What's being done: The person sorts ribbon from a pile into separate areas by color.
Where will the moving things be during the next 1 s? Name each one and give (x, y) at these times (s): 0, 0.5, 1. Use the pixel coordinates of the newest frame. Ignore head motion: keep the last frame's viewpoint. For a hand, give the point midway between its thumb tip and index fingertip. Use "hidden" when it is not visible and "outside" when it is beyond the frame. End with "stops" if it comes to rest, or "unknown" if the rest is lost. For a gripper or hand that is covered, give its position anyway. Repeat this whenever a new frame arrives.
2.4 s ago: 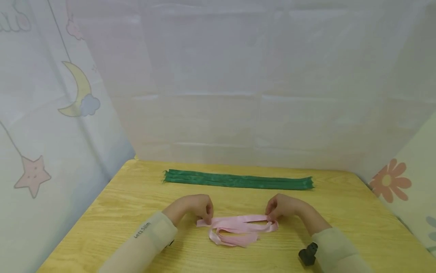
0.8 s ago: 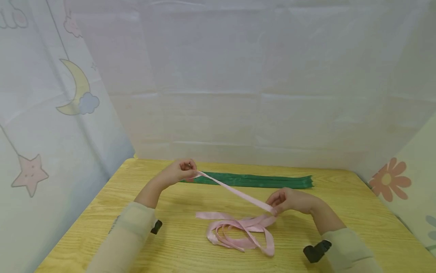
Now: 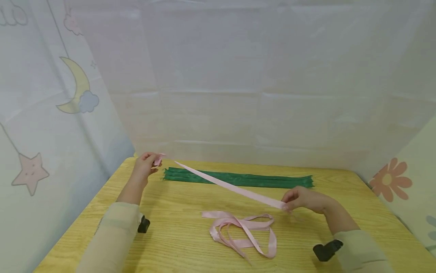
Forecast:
pink satin ribbon: (237, 190) (226, 183) (230, 176)
left hand: (162, 156) (153, 159) (157, 159)
right hand: (289, 209) (301, 205) (313, 195)

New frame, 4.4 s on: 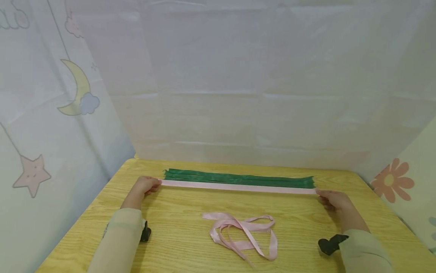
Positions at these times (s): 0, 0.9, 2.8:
left hand: (165, 183) (168, 183) (179, 162)

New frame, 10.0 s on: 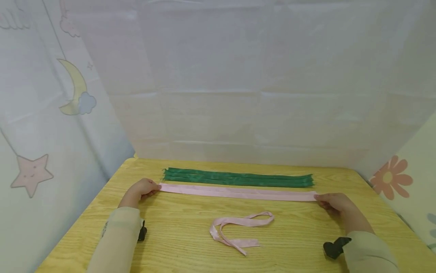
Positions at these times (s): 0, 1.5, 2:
left hand: (162, 190) (162, 188) (181, 162)

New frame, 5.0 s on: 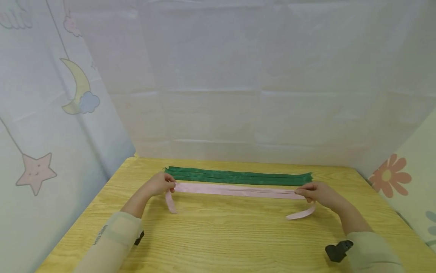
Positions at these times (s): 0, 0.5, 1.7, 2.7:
left hand: (180, 185) (170, 187) (159, 189) (157, 193)
right hand: (302, 194) (317, 191) (334, 195) (331, 200)

